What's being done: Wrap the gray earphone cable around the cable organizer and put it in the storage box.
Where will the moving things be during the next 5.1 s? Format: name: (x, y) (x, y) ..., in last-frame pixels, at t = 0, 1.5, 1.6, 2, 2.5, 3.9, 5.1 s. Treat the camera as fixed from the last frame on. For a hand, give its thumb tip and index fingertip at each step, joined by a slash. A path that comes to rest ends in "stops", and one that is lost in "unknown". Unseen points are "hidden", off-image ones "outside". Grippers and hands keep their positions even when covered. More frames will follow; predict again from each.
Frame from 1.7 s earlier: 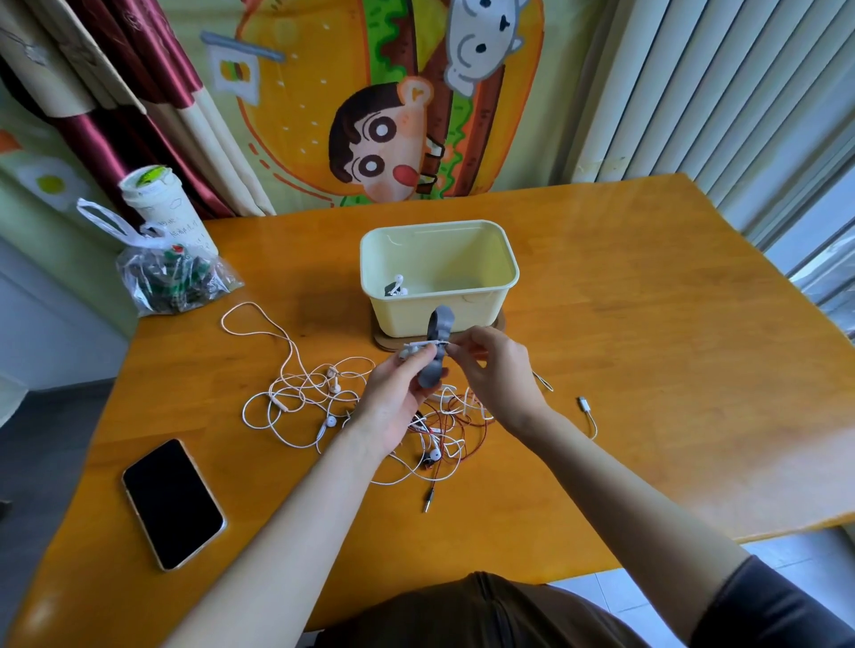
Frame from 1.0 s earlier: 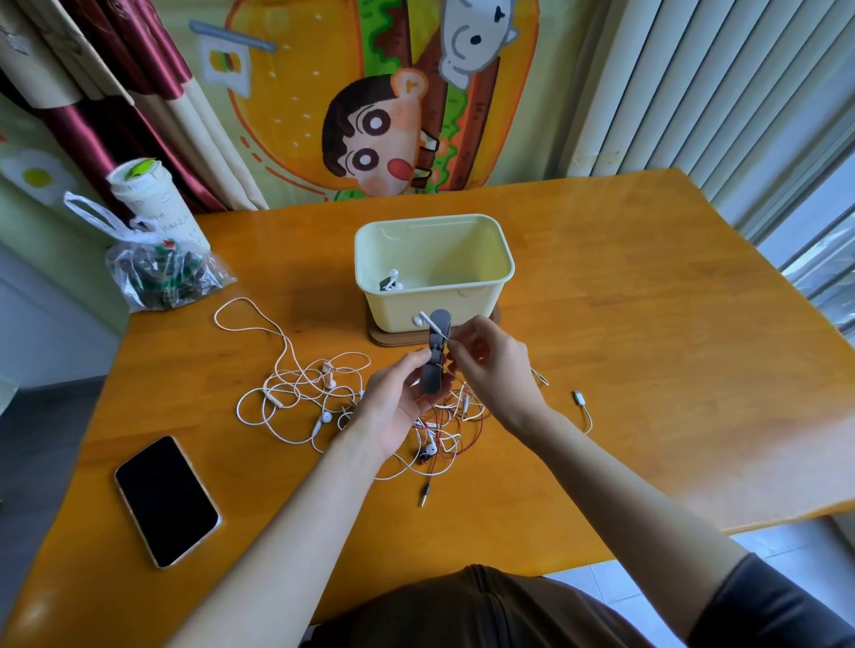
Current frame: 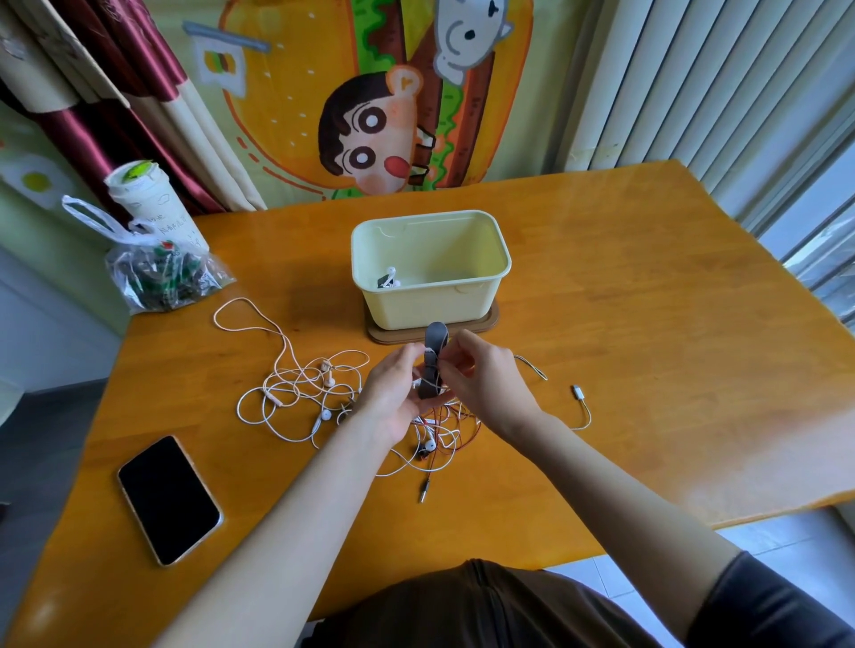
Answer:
gray cable organizer: (432, 359) (437, 362) (439, 362) (437, 356) (435, 346) (444, 356) (453, 353)
light gray wired earphones: (429, 370) (437, 368) (436, 365) (435, 366) (434, 351) stops
left hand: (427, 347)/(437, 352) (431, 364)/(436, 355) (432, 364)/(437, 357) (425, 352)/(425, 349) (433, 354)/(429, 345) (424, 354)/(442, 351) (445, 353)/(447, 354)
right hand: (446, 363)/(445, 362) (440, 371)/(448, 368) (448, 369)/(454, 369) (449, 358)/(455, 339) (453, 359)/(456, 341) (451, 359)/(450, 365) (446, 366)/(453, 369)

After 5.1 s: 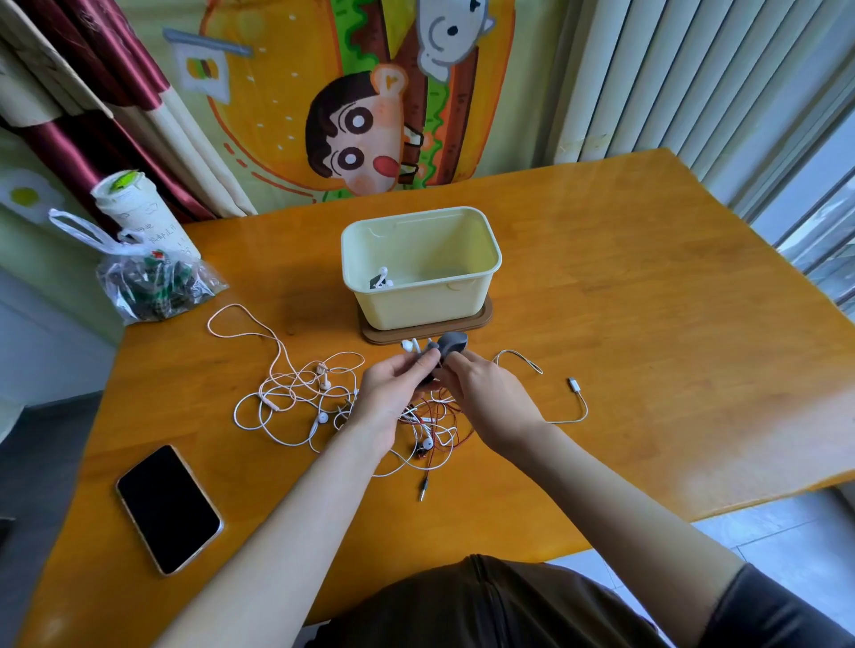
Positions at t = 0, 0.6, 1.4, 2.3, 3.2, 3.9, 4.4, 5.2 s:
gray cable organizer: (445, 351) (438, 359) (422, 341) (419, 344) (447, 373) (440, 344) (434, 346) (450, 361)
light gray wired earphones: (430, 350) (438, 359) (430, 353) (425, 352) (454, 369) (450, 343) (442, 346) (450, 360)
left hand: (437, 352)/(439, 352) (426, 354)/(433, 354) (411, 335)/(423, 361) (413, 341)/(431, 359) (439, 376)/(445, 365) (432, 346)/(453, 343) (423, 348)/(440, 351) (442, 366)/(458, 366)
right hand: (438, 364)/(445, 368) (467, 335)/(468, 335) (438, 365)/(429, 367) (435, 377)/(429, 394) (469, 341)/(469, 339) (465, 337)/(462, 337) (467, 335)/(472, 336) (465, 326)/(466, 336)

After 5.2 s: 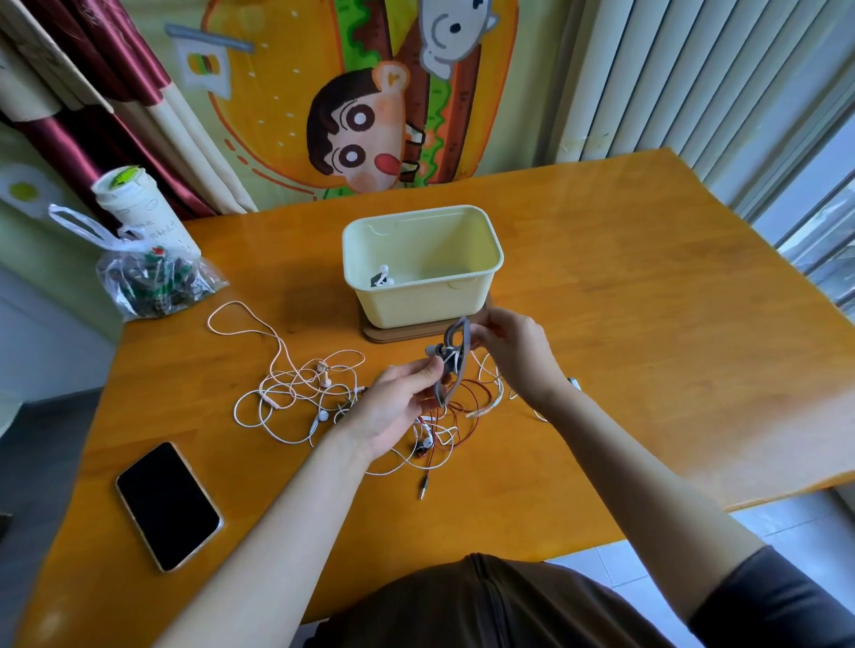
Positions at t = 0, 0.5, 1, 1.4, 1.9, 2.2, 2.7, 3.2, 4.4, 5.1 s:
gray cable organizer: (452, 359) (438, 328) (415, 317) (419, 331) (438, 365) (436, 369) (441, 371) (443, 367) (423, 333) (419, 331)
light gray wired earphones: (452, 358) (441, 326) (417, 321) (417, 335) (436, 364) (438, 367) (441, 368) (443, 367) (424, 331) (422, 334)
left hand: (443, 364)/(460, 365) (426, 329)/(450, 326) (415, 327)/(421, 326) (417, 340)/(413, 331) (435, 371)/(443, 361) (433, 373)/(441, 368) (439, 371)/(447, 375) (438, 374)/(446, 373) (420, 342)/(433, 338) (415, 340)/(421, 339)
right hand: (467, 325)/(467, 335) (460, 325)/(441, 332) (438, 354)/(431, 369) (435, 352)/(431, 364) (456, 335)/(458, 333) (451, 330)/(452, 331) (454, 325)/(459, 334) (455, 323)/(459, 330) (442, 342)/(436, 352) (443, 360)/(432, 359)

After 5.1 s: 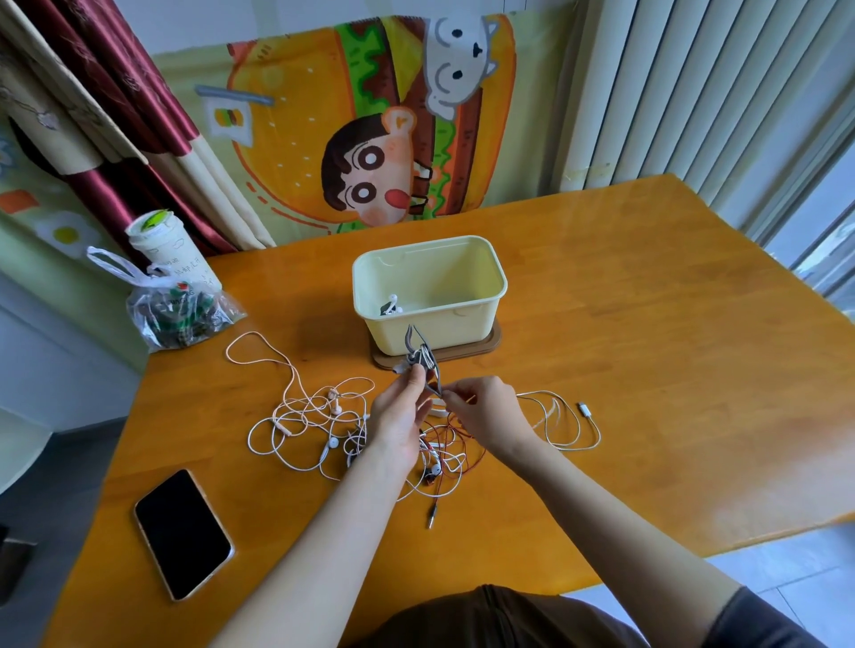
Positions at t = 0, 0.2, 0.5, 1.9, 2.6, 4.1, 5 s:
gray cable organizer: (423, 358) (423, 360) (419, 377) (418, 375) (452, 399) (461, 392) (425, 362)
light gray wired earphones: (426, 361) (426, 363) (419, 381) (421, 379) (449, 395) (461, 392) (428, 364)
left hand: (419, 367)/(426, 366) (418, 370)/(423, 369) (413, 385)/(414, 378) (416, 382)/(423, 387) (446, 401)/(453, 390) (450, 400)/(465, 392) (423, 370)/(428, 368)
right hand: (447, 386)/(437, 385) (440, 393)/(433, 397) (436, 383)/(433, 393) (439, 405)/(435, 419) (460, 376)/(461, 374) (477, 363)/(469, 370) (445, 401)/(439, 402)

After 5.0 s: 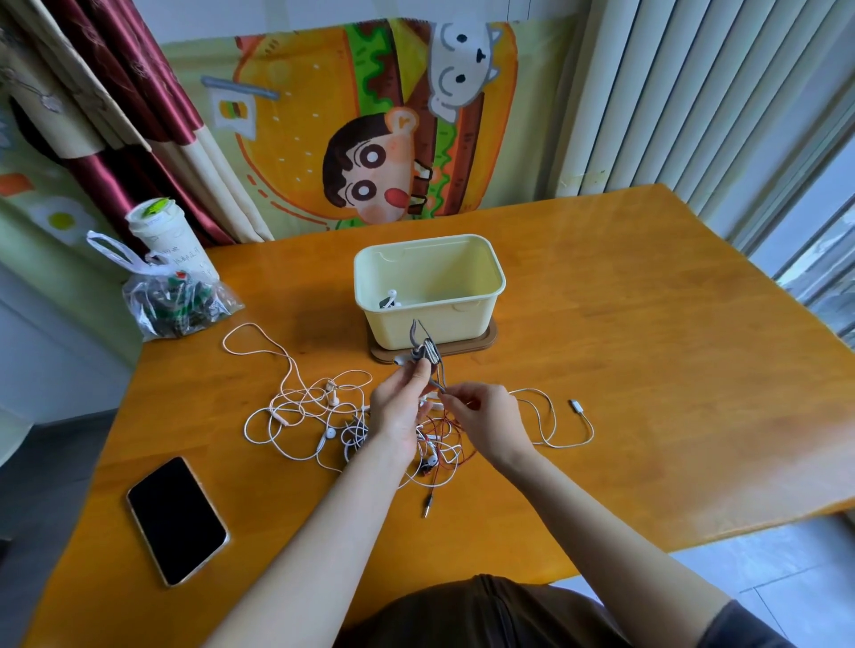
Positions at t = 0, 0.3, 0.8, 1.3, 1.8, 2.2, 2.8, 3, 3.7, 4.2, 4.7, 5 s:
gray cable organizer: (427, 351) (424, 357) (432, 363) (407, 366) (411, 365) (438, 380) (465, 387) (450, 366) (430, 360) (440, 375) (453, 390) (462, 396)
light gray wired earphones: (430, 354) (428, 358) (432, 364) (409, 366) (411, 364) (434, 383) (464, 391) (450, 367) (431, 361) (436, 381) (449, 394) (465, 399)
left hand: (425, 359)/(430, 358) (422, 365)/(431, 363) (427, 368)/(432, 364) (404, 370)/(419, 377) (407, 369)/(421, 373) (438, 390)/(430, 387) (462, 399)/(468, 386) (450, 376)/(460, 366) (429, 364)/(427, 366) (437, 386)/(426, 376) (442, 401)/(436, 386) (454, 410)/(452, 392)
right hand: (446, 390)/(439, 392) (452, 393)/(445, 393) (442, 398)/(437, 400) (444, 391)/(435, 387) (443, 392)/(435, 388) (446, 387)/(453, 391) (468, 362)/(479, 388) (465, 374)/(462, 403) (446, 398)/(442, 403) (452, 392)/(450, 395) (473, 366)/(477, 369) (478, 345)/(482, 352)

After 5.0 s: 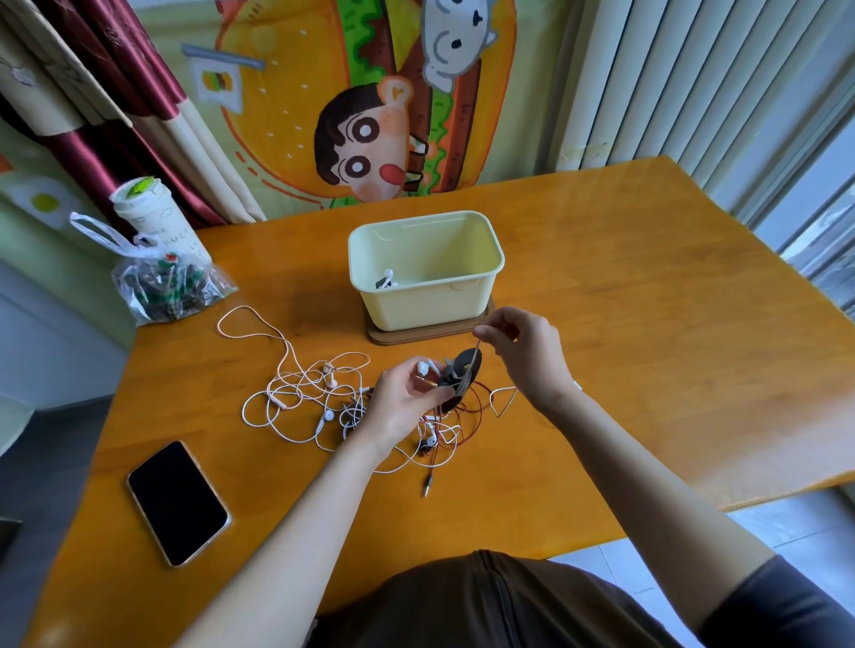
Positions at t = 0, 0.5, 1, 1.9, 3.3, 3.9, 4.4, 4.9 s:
gray cable organizer: (460, 377) (464, 375) (459, 369) (463, 364) (431, 344) (408, 348) (423, 369) (460, 384)
light gray wired earphones: (462, 379) (463, 377) (461, 372) (463, 368) (430, 343) (410, 347) (423, 369) (462, 388)
left hand: (452, 391)/(450, 373) (459, 388)/(455, 368) (454, 384)/(452, 366) (457, 376)/(457, 363) (430, 351)/(431, 339) (404, 350)/(384, 360) (423, 374)/(393, 370) (450, 397)/(431, 385)
right hand: (476, 325)/(479, 332) (480, 321)/(483, 328) (467, 348)/(460, 362) (477, 345)/(469, 350) (452, 361)/(441, 370) (421, 390)/(416, 388) (440, 360)/(437, 363) (484, 344)/(486, 349)

